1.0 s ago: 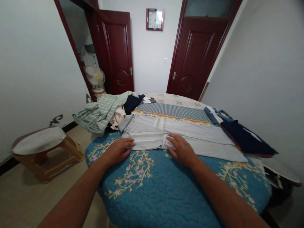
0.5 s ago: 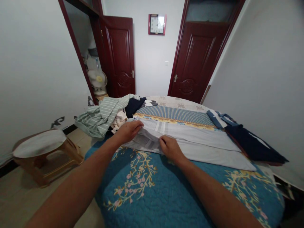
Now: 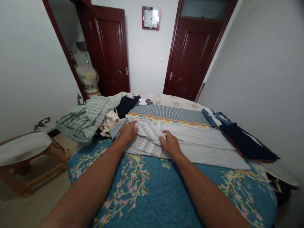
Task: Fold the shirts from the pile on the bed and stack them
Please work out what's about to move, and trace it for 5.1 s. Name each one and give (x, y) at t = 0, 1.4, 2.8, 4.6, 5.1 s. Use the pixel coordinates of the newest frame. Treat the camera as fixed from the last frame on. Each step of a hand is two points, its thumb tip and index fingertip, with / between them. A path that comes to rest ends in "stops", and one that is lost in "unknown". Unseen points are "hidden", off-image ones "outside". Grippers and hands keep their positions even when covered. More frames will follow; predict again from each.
light gray striped polo shirt: (176, 139) (176, 142) (163, 137) (160, 138) (160, 137)
left hand: (136, 129)/(137, 123) (149, 137)/(147, 130) (161, 141)/(158, 130) (161, 140)/(158, 130) (153, 139)/(152, 131)
right hand: (162, 137)/(162, 133) (152, 148)/(153, 138) (210, 136)/(210, 133) unknown

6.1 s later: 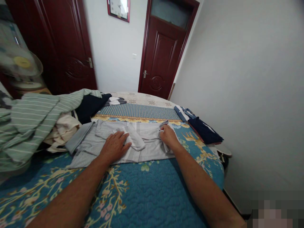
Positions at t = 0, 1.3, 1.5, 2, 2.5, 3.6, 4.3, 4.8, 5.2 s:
left hand: (129, 143)/(129, 135) (146, 152)/(150, 138) (152, 160)/(159, 147) (158, 159)/(160, 148) (154, 158)/(152, 157) unknown
right hand: (163, 132)/(160, 130) (154, 138)/(153, 133) (158, 146)/(161, 137) (167, 146)/(169, 138) (172, 138)/(171, 132) (156, 127)/(156, 124) (171, 142)/(173, 136) (173, 135)/(175, 141) (171, 132)/(171, 134)

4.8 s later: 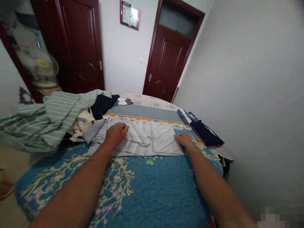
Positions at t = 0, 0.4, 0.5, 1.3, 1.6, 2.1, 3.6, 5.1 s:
light gray striped polo shirt: (138, 137) (137, 138) (137, 138) (124, 138) (124, 138) (124, 138) stops
left hand: (128, 127)/(126, 130) (123, 128)/(122, 131) (123, 128)/(122, 131) (124, 128)/(126, 129) (131, 134)/(130, 129) (132, 135)/(138, 127) (142, 146)/(136, 134) (132, 140)/(132, 138)
right hand: (176, 135)/(177, 140) (174, 132)/(174, 133) (173, 130)/(173, 131) (134, 129)/(135, 132) (142, 131)/(139, 131) (139, 139)/(141, 131) (142, 125)/(148, 122) (149, 131)/(149, 134)

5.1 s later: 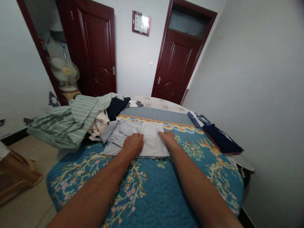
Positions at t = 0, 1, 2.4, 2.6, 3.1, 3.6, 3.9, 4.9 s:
light gray striped polo shirt: (138, 139) (165, 142) (150, 138) (150, 138) (149, 138) (150, 138) (151, 138) (150, 140)
left hand: (143, 141)/(143, 139) (139, 131)/(136, 127) (143, 140)/(143, 132) (142, 140)/(146, 133) (150, 131)/(150, 128) (150, 142)/(150, 134) (148, 150)/(146, 139) (151, 155)/(146, 139)
right hand: (159, 133)/(160, 136) (186, 137)/(184, 138) (154, 135)/(154, 129) (150, 140)/(152, 132) (151, 138)/(154, 129) (153, 138)/(154, 130) (154, 137)/(159, 131) (152, 125)/(156, 122)

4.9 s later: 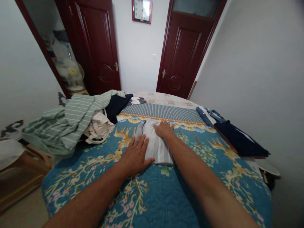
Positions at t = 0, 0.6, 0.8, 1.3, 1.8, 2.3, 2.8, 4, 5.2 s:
left hand: (153, 159)/(148, 140) (153, 159)/(149, 140) (154, 158)/(149, 139) (150, 151)/(148, 139) (155, 142)/(156, 137) (151, 142)/(154, 134) (153, 141)/(156, 133) (141, 143)/(138, 143) (139, 128)/(140, 130)
right hand: (155, 124)/(160, 120) (149, 123)/(147, 121) (149, 133)/(148, 127) (163, 155)/(164, 142) (172, 139)/(172, 138) (161, 136)/(162, 129) (166, 136)/(165, 130) (179, 147)/(180, 142) (181, 141)/(180, 137)

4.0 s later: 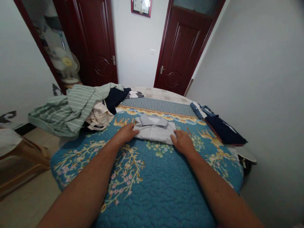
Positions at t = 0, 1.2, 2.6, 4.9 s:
light gray striped polo shirt: (154, 129) (154, 129) (157, 128) (207, 98)
left hand: (138, 131)/(136, 131) (136, 118)/(137, 121) (151, 130)/(152, 123) (131, 118)/(130, 120)

